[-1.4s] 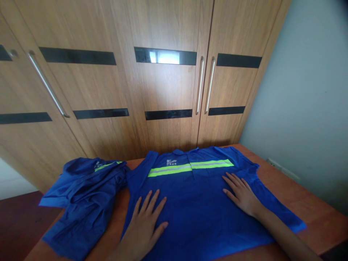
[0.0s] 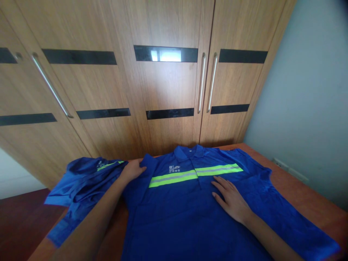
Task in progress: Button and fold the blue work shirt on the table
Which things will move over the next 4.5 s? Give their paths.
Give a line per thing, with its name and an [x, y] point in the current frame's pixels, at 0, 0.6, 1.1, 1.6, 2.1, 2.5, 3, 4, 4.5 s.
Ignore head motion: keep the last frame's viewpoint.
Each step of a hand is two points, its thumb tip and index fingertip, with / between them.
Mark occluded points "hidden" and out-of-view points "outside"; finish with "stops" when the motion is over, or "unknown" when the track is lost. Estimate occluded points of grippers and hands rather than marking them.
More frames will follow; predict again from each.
blue work shirt with reflective stripe: [201, 210] [201, 213] [201, 212] [202, 212] [200, 209] [199, 209] [198, 207] stops
left hand: [147, 167]/[146, 165] [149, 167]/[150, 162] [172, 198]/[171, 183] unknown
right hand: [214, 194]/[211, 183] [214, 194]/[211, 183] [214, 194]/[211, 183] [214, 195]/[211, 184] [213, 195]/[210, 184] [212, 196]/[208, 185] [215, 190]/[211, 180] [251, 159]/[251, 162] [254, 162]/[249, 158]

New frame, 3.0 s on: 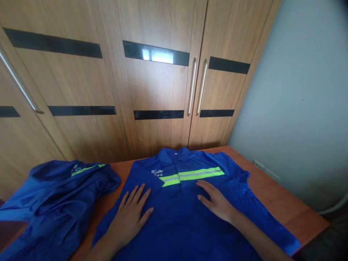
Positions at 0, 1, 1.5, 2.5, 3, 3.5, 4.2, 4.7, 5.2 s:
blue work shirt with reflective stripe: [185, 212] [182, 210] [183, 211] [181, 211] [181, 212] [181, 213] [181, 213] [179, 210] [180, 205]
left hand: [152, 210]/[152, 191] [144, 215]/[146, 194] unknown
right hand: [202, 193]/[198, 182] [235, 162]/[235, 165] [238, 165]/[233, 161] [226, 176]/[219, 172] [223, 194]/[213, 185] [220, 188]/[216, 176] [219, 183]/[218, 178] [203, 160]/[202, 158] [201, 163]/[199, 162]

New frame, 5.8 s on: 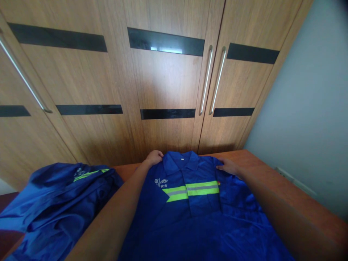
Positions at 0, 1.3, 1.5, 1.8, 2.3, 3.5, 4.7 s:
blue work shirt with reflective stripe: [191, 216] [189, 221] [188, 220] [187, 217] [202, 250] outside outside
left hand: [167, 157]/[166, 155] [141, 176]/[141, 175] [141, 173]/[141, 172] [141, 161]/[142, 159] [103, 244]/[114, 235] outside outside/[198, 241]

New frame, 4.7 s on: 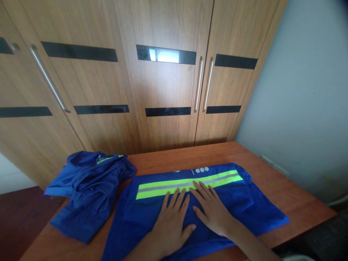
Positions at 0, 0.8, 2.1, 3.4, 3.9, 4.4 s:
blue work shirt with reflective stripe: [191, 210] [195, 193] [193, 194] [166, 200] [157, 203] [157, 200]
left hand: [194, 227]/[193, 197] [180, 184]/[184, 178] [200, 180]/[194, 167] [208, 238]/[211, 215] unknown
right hand: [195, 207]/[190, 189] [190, 182]/[185, 172] [235, 164]/[233, 170] [180, 143]/[182, 144] [135, 201]/[136, 193] [183, 197]/[179, 184]

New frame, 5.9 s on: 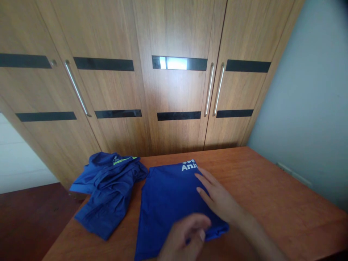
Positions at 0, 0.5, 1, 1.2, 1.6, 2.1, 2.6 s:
blue work shirt with reflective stripe: [175, 205] [176, 208] [177, 208] [180, 208] [187, 204] [221, 177] [232, 172]
left hand: [196, 218]/[199, 207] [173, 189]/[168, 175] [170, 193]/[165, 178] [169, 193]/[165, 179] [172, 196]/[171, 182] [177, 204]/[178, 191] [177, 204]/[178, 191]
right hand: [201, 190]/[195, 174] [183, 189]/[182, 175] [181, 189]/[182, 177] [174, 195]/[178, 180] [183, 191]/[185, 177] [216, 170]/[217, 163] [218, 172]/[222, 166]

